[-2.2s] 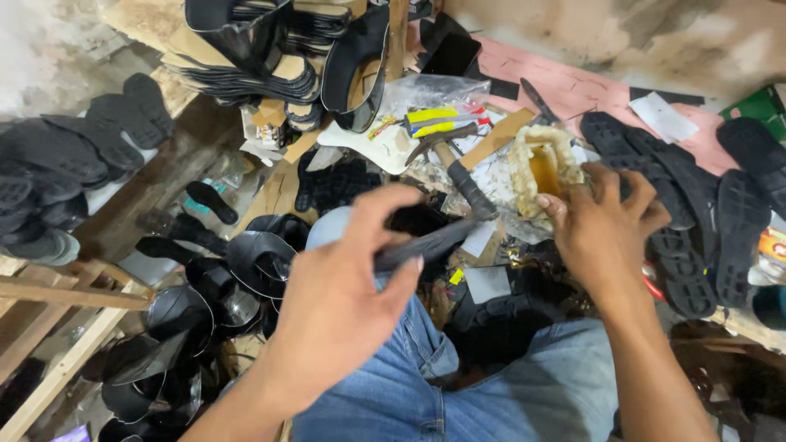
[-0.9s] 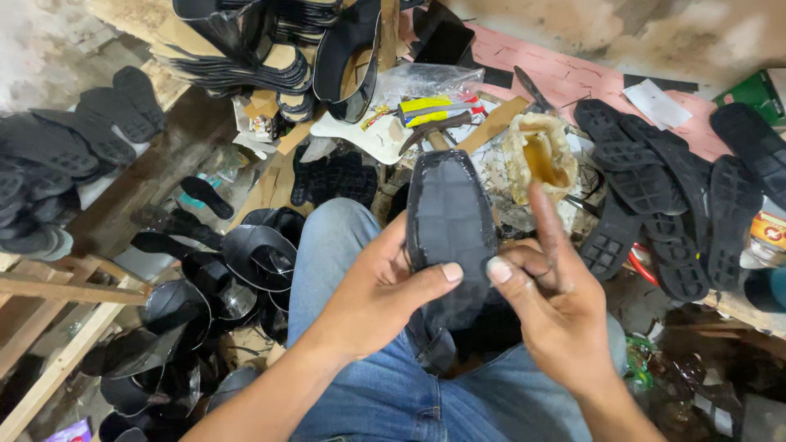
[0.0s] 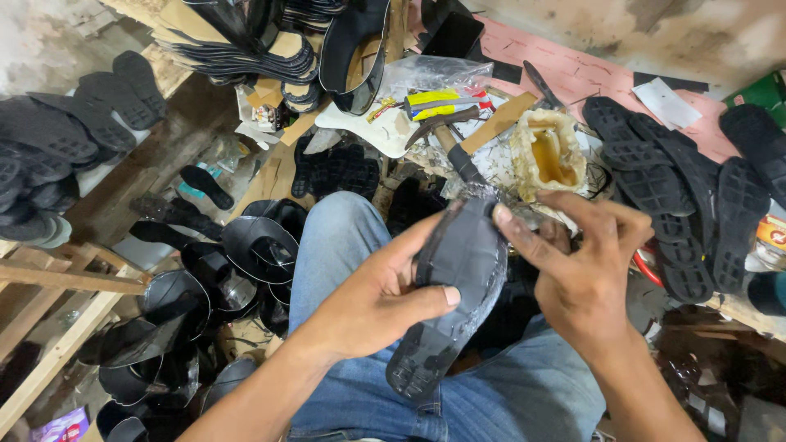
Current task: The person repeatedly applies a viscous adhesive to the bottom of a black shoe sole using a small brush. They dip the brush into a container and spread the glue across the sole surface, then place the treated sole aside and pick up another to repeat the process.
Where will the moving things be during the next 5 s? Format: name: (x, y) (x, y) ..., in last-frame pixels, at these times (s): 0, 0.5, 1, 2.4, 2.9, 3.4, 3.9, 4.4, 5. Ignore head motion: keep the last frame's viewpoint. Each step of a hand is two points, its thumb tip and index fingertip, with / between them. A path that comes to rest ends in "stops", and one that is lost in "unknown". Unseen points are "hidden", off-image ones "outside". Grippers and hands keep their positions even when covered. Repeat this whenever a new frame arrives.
black rubber shoe sole: (451, 295) (423, 271) (426, 258) (437, 269) (419, 258) (421, 231) (414, 233) (386, 227) (241, 271)
left hand: (452, 299)/(463, 215) (427, 273)/(425, 220) (425, 276)/(423, 212) (397, 215)/(420, 191) (371, 214)/(422, 194) (352, 198)/(420, 166) (357, 193)/(417, 163) (312, 195)/(360, 158) (208, 263)/(229, 254)
right hand: (545, 233)/(495, 220) (527, 187)/(547, 154) (569, 151)/(575, 138) (494, 280)/(488, 227) (463, 274)/(506, 206) (554, 192)/(571, 165) (481, 283)/(412, 277) (432, 316)/(386, 312) (521, 278)/(527, 229)

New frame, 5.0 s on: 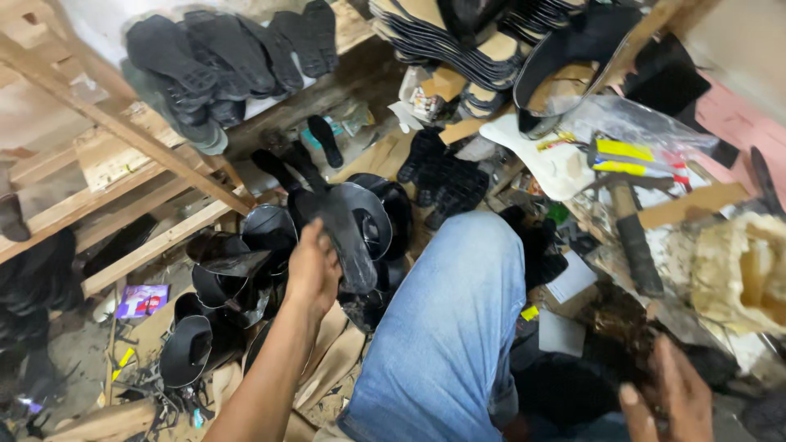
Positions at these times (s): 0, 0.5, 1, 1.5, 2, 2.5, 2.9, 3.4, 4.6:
black rubber shoe sole: (340, 239) (333, 126) (377, 133) stops
black rubber shoe sole: hidden hidden outside outside (641, 350) (542, 281) (624, 323) (644, 355) (629, 309)
left hand: (318, 220)/(333, 217) (311, 107)/(318, 128) (373, 170)/(378, 166) (517, 273)/(530, 241) (592, 349)/(617, 319) (524, 318)/(529, 305) (590, 316)/(607, 302) (616, 321)/(633, 306) (599, 331)/(595, 258)
right hand: (624, 378)/(657, 330) (582, 422)/(618, 379) outside outside outside (773, 280)/outside outside/(761, 315) (649, 400)/(663, 343) (668, 393)/(646, 372)

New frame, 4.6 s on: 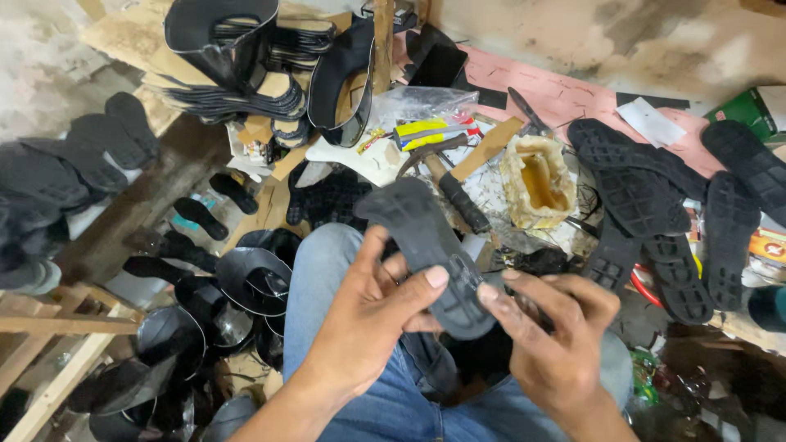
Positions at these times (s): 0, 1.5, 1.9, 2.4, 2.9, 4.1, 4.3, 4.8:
black rubber shoe sole: (427, 254) (430, 293) (418, 302) (438, 312) (447, 320) (434, 278) (433, 275) (442, 282)
left hand: (436, 279)/(419, 222) (428, 268)/(423, 231) (425, 312)/(424, 250) (430, 336)/(446, 256) (440, 347)/(457, 253) (429, 314)/(438, 250) (429, 312)/(438, 250) (445, 306)/(451, 244)
right hand: (513, 300)/(480, 293) (455, 321)/(509, 227) (516, 200)/(535, 170) (522, 281)/(506, 241) (530, 268)/(481, 251) (536, 171)/(555, 142) (557, 196)/(541, 192) (508, 272)/(474, 277)

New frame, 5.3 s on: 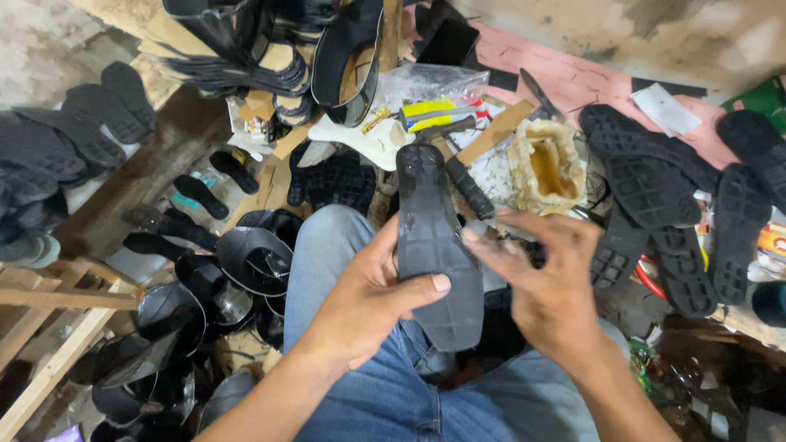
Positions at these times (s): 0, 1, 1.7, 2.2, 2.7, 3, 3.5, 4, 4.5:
black rubber shoe sole: (437, 248) (382, 206) (452, 290) (450, 249) (435, 275) (455, 310) (426, 283) (456, 290) (452, 310)
left hand: (442, 278)/(434, 206) (418, 242)/(375, 173) (454, 271)/(467, 239) (455, 270)/(454, 224) (440, 275)/(431, 204) (455, 312)/(463, 238) (426, 288)/(410, 222) (454, 309)/(458, 215) (413, 242)/(445, 215)
right hand: (522, 267)/(476, 245) (502, 285)/(473, 255) (515, 270)/(482, 245) (497, 279)/(520, 215) (514, 274)/(472, 271) (542, 223)/(509, 197) (545, 164)/(563, 140) (541, 272)/(470, 246) (530, 307)/(449, 284)

